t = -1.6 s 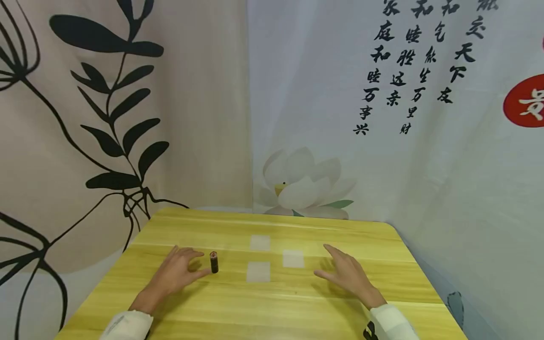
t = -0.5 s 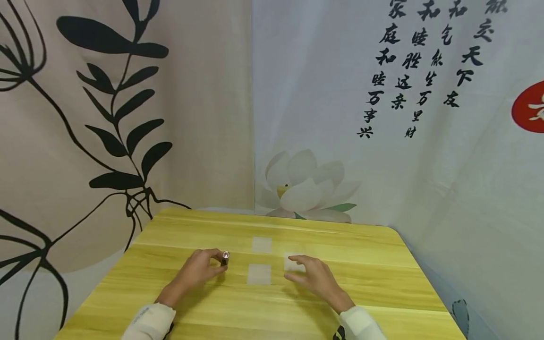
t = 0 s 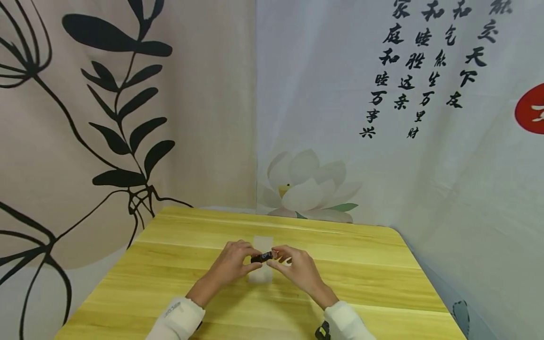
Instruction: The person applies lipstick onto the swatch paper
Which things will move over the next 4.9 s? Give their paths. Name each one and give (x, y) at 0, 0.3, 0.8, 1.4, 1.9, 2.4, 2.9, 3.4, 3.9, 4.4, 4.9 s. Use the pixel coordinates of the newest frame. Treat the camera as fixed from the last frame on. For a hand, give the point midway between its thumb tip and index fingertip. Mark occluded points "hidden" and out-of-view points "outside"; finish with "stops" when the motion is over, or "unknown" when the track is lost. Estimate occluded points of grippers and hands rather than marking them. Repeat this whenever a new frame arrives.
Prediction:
black lipstick tube with red tip: (258, 259) (263, 258) (265, 259) (266, 259) (266, 258) (268, 259) (270, 258) (269, 258) (268, 258) (263, 254) (257, 254)
black and rose-gold lipstick cap: (269, 256) (274, 255) (275, 257) (276, 258) (277, 256) (280, 257) (282, 257) (282, 257) (283, 257) (310, 249) (339, 264)
left hand: (257, 261) (263, 262) (265, 262) (266, 261) (266, 260) (269, 261) (270, 260) (269, 259) (267, 259) (259, 256) (253, 255)
right hand: (266, 257) (269, 257) (270, 256) (271, 256) (271, 256) (273, 258) (275, 259) (275, 258) (276, 258) (304, 248) (334, 265)

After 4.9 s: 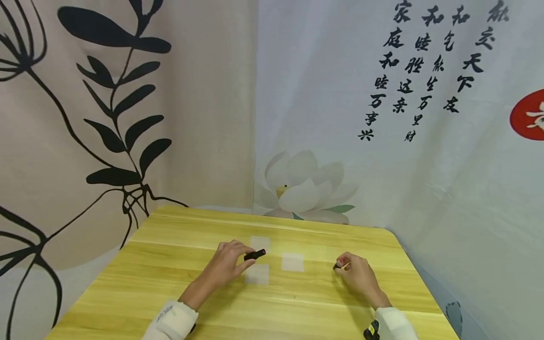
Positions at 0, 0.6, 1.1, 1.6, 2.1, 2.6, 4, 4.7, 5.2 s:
black lipstick tube with red tip: (255, 255) (260, 250) (274, 248) (273, 250) (273, 249) (273, 249) (252, 233) (254, 234) (253, 241)
left hand: (251, 257) (256, 253) (270, 253) (270, 255) (271, 256) (269, 256) (247, 233) (249, 235) (246, 243)
right hand: (331, 266) (317, 249) (270, 248) (269, 250) (267, 249) (268, 249) (263, 244) stops

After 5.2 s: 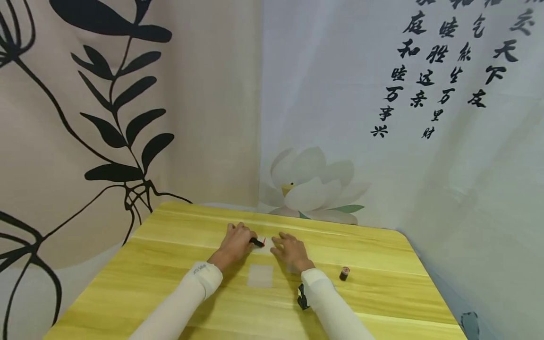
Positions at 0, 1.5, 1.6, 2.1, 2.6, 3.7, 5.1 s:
black lipstick tube with red tip: (257, 242) (258, 241) (259, 241) (276, 245) (290, 250) (292, 253) (281, 255)
left hand: (250, 243) (251, 241) (252, 241) (270, 246) (284, 250) (285, 254) (275, 255)
right hand: (267, 244) (271, 236) (277, 237) (299, 261) stops

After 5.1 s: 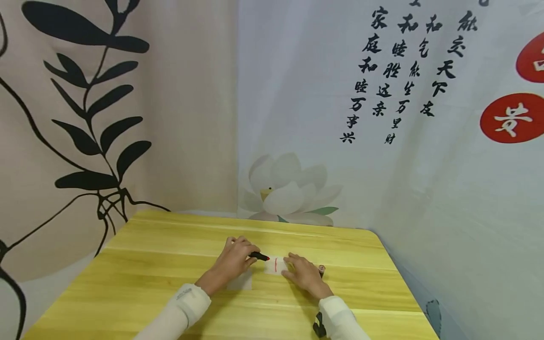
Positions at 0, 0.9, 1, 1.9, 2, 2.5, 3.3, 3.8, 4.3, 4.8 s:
black lipstick tube with red tip: (259, 256) (227, 256) (229, 257) (233, 264) (233, 264) (233, 266) (232, 267) (232, 268) (232, 272) (232, 273)
left hand: (254, 257) (222, 257) (223, 258) (228, 264) (228, 264) (228, 265) (228, 267) (227, 269) (227, 271) (226, 274)
right hand: (279, 265) (264, 261) (255, 265) (242, 277) stops

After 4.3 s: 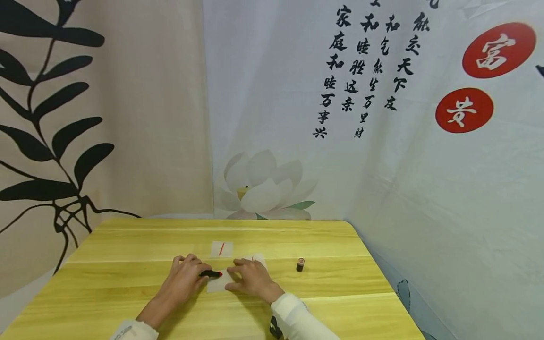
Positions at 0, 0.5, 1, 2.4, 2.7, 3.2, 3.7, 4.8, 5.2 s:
black lipstick tube with red tip: (211, 274) (211, 275) (211, 278) (210, 284) (210, 286) (210, 286) (210, 285) (216, 258) (221, 253)
left hand: (205, 274) (205, 277) (205, 279) (204, 286) (204, 287) (204, 289) (204, 284) (208, 263) (215, 257)

